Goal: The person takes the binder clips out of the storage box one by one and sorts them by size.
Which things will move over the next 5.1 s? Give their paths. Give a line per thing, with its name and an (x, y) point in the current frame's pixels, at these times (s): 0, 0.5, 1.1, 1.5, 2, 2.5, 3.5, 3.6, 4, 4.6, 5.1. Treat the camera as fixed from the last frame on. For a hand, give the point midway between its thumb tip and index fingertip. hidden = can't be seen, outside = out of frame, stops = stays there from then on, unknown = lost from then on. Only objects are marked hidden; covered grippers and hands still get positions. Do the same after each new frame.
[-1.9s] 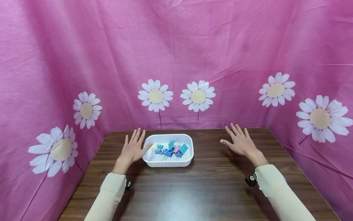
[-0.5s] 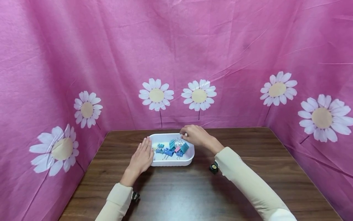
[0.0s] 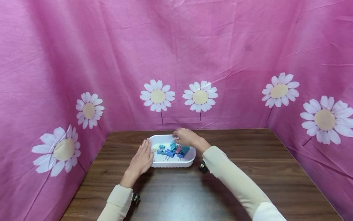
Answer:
large teal binder clip: (173, 146) (173, 146) (173, 148) (172, 145) (171, 143) (174, 140) (188, 135) (190, 134) (196, 131) (205, 131) (206, 132)
right hand: (176, 140) (175, 146) (175, 151) (173, 148) (173, 145) (176, 143) (191, 133) (194, 131) (202, 129) (211, 128) (213, 130)

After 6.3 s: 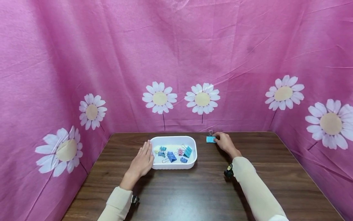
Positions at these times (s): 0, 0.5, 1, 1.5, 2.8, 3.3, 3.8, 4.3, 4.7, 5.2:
large teal binder clip: (188, 152) (188, 152) (188, 152) (188, 152) hidden (187, 156) (187, 155) (188, 152) (193, 149) (202, 146)
right hand: (218, 138) (218, 137) (212, 132) (196, 136) (187, 156) (190, 155) (189, 152) (191, 149) (196, 146) (207, 142)

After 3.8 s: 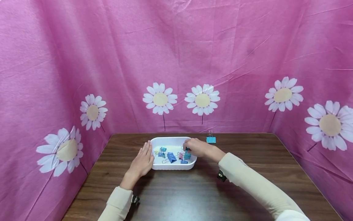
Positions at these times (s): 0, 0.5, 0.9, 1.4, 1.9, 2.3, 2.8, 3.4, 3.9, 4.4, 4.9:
large teal binder clip: (188, 155) (188, 153) (193, 150) (202, 147) (212, 143) (218, 142) (223, 141) stops
right hand: (189, 153) (191, 150) (196, 146) (207, 143) (218, 139) (225, 139) (230, 138) (233, 136) (232, 135) (232, 138) (231, 139)

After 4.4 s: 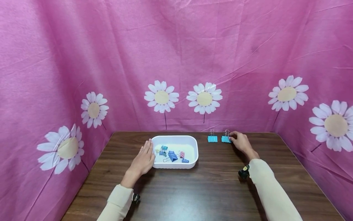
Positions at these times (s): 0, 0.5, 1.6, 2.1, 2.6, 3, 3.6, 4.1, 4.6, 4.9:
right hand: (234, 137) (233, 138) (233, 134) (213, 129) (193, 138) (181, 145) (173, 152) (175, 159) (178, 158) (178, 156)

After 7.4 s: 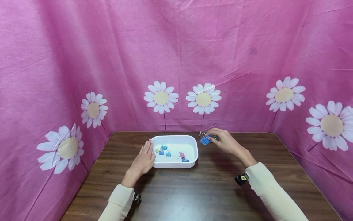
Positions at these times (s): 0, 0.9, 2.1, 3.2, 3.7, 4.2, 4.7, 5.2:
large blue binder clip: (205, 141) (223, 139) (236, 141) stops
right hand: (211, 138) (230, 136) (245, 138) (247, 136) (246, 138) (245, 138) (242, 136) (222, 134)

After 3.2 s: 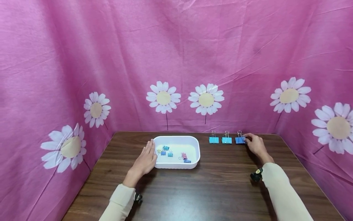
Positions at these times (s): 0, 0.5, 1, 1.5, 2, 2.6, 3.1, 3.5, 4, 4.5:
right hand: (250, 138) (249, 139) (248, 139) (245, 137) (224, 135) (204, 141) (192, 150) (190, 160) (190, 163) (189, 158)

